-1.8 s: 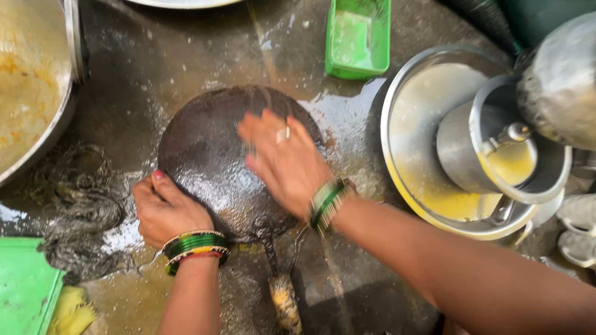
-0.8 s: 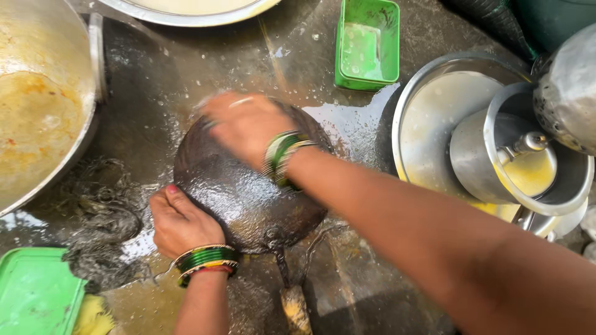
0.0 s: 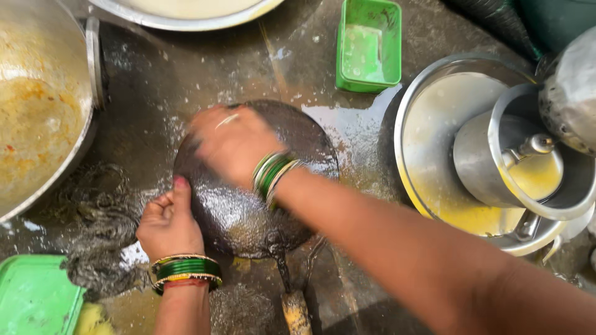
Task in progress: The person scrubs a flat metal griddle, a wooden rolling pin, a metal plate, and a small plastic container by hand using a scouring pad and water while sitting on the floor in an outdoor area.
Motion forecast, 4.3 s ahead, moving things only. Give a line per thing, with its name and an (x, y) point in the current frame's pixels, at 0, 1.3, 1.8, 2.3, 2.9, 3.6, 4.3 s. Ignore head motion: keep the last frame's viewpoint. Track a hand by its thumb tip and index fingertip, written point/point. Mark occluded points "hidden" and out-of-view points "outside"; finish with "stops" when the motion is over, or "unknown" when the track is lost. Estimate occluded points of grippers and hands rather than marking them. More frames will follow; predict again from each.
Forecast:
dark round griddle with handle: (256, 179) (256, 168) (258, 172) (253, 174) (261, 178) (215, 143) hidden
left hand: (178, 180)/(183, 197) (255, 170)/(228, 139) (259, 173)/(231, 144) (222, 169)/(162, 171) (142, 182)/(180, 183) (39, 152)/(92, 111) unknown
right hand: (207, 157)/(202, 143) (289, 207)/(287, 169) (298, 194)/(301, 157) (274, 203)/(269, 164) (197, 213)/(169, 185) (225, 96)/(240, 37) unknown

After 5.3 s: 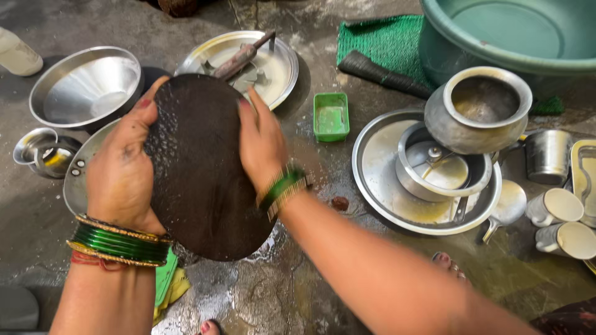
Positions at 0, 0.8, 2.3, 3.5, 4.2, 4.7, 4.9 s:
dark round griddle with handle: (210, 167) (272, 153) (202, 184) (221, 142) (237, 135) (215, 150) (182, 160)
steel wool scouring pad: hidden (340, 108) (241, 156) (233, 150) (207, 107) (274, 161) (267, 153)
left hand: (144, 105)/(166, 84) (229, 106)/(229, 89) (147, 140)/(163, 117) (191, 85)/(201, 64) (196, 79)/(207, 62) (183, 97)/(173, 66) (108, 113)/(93, 82)
right hand: (245, 100)/(253, 86) (325, 79)/(316, 94) (230, 157)/(250, 135) (224, 150)/(247, 127) (207, 127)/(221, 94) (262, 148)/(277, 152) (242, 152)/(257, 147)

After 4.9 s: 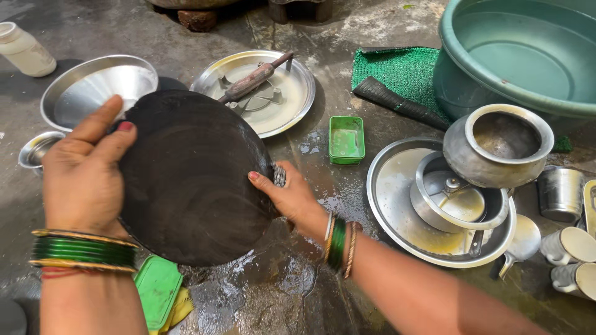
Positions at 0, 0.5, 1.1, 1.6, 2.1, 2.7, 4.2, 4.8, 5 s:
dark round griddle with handle: (194, 177) (314, 214) (353, 166) (352, 156) (345, 165) stops
steel wool scouring pad: (278, 175) (368, 193) (396, 165) (401, 161) (306, 146) (256, 135) (270, 179) (266, 169) (266, 156)
wooden rolling pin: (250, 82) (250, 82) (250, 82) (250, 82) (250, 82) (250, 82) (250, 82) (247, 111) (246, 113)
wide shallow steel basin: (252, 94) (252, 94) (252, 94) (252, 94) (252, 94) (246, 93) (254, 121) (250, 115) (246, 109)
left hand: (132, 132)/(121, 100) (271, 202)/(264, 192) (336, 185)/(320, 196) (353, 198)/(345, 192) (279, 177)/(279, 174) (266, 172)/(252, 151) (256, 162)/(233, 136) (244, 138)/(225, 133) (240, 134)/(231, 149)
right hand: (255, 173)/(268, 168) (350, 207)/(370, 185) (383, 173)/(401, 144) (390, 173)/(408, 150) (300, 158)/(302, 134) (262, 141)/(253, 127) (273, 185)/(265, 171) (272, 172)/(264, 163) (265, 162)/(265, 154)

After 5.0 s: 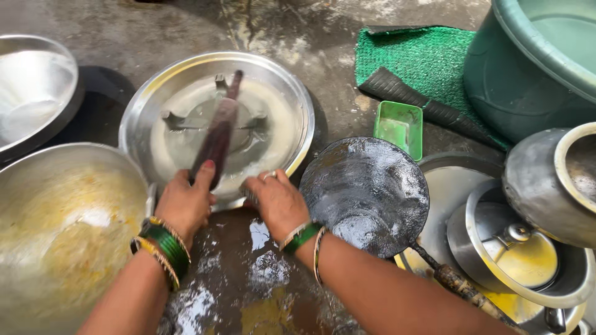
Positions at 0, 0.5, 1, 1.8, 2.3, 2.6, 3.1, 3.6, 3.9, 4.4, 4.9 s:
steel wool scouring pad: (250, 194) (230, 229) (205, 273) hidden hidden hidden hidden hidden (252, 332) hidden hidden
wooden rolling pin: (216, 140) outside (202, 331) (223, 292) (220, 305) (219, 311) outside outside outside outside outside
wide shallow steel basin: (217, 130) (196, 160) stops
left hand: (208, 164)/(197, 182) outside outside outside outside outside outside outside outside unknown
right hand: (250, 202)/(248, 190) (225, 220)/(238, 217) (180, 290)/(181, 290) outside outside (205, 243)/(200, 245) (206, 239)/(196, 239) outside outside unknown

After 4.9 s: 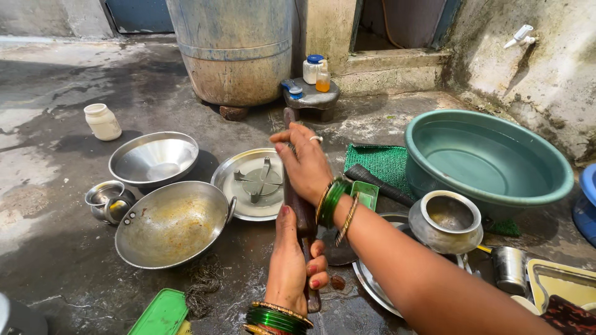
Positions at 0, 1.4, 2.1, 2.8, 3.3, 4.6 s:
steel wool scouring pad: hidden (285, 132) (280, 184) (274, 240) (309, 226) (456, 253)
wooden rolling pin: (300, 200) (289, 211) (285, 213) (225, 223) (260, 207) (413, 228)
left hand: (286, 206)/(300, 207) (301, 209)/(278, 189) (289, 189)/(283, 180) (201, 197)/(213, 204) (233, 199)/(256, 193) (417, 235)/(397, 225)
right hand: (280, 146)/(277, 140) (258, 135)/(272, 125) (276, 120)/(256, 141) (268, 257)/(268, 218) (295, 245)/(297, 229) (448, 263)/(451, 238)

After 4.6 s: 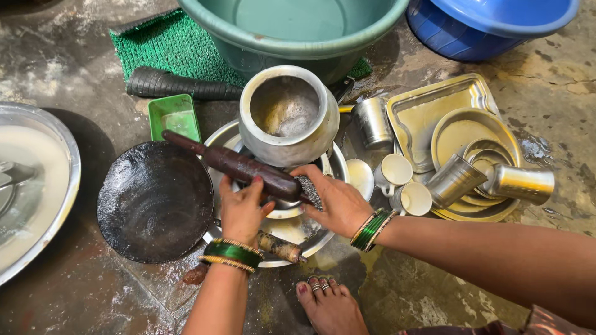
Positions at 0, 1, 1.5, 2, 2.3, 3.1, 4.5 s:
steel wool scouring pad: (310, 191) (213, 188) (114, 155) (80, 180) (26, 196) (43, 222) outside
wooden rolling pin: (251, 172) (228, 178) (225, 167) stops
wide shallow steel basin: (14, 191) (14, 191) (14, 191) (14, 191) (14, 191) outside outside
round metal plate with legs: (7, 186) (7, 186) (7, 186) (7, 186) outside outside outside
left hand: (259, 182)/(233, 173) (219, 187)/(199, 176) (110, 170)/(79, 156) (47, 203)/(2, 201) (30, 233)/outside (51, 246)/outside outside
right hand: (306, 209)/(297, 173) (210, 201)/(193, 171) (127, 167)/(109, 145) (85, 191)/(64, 172) (31, 209)/(6, 188) (59, 228)/(33, 214) outside

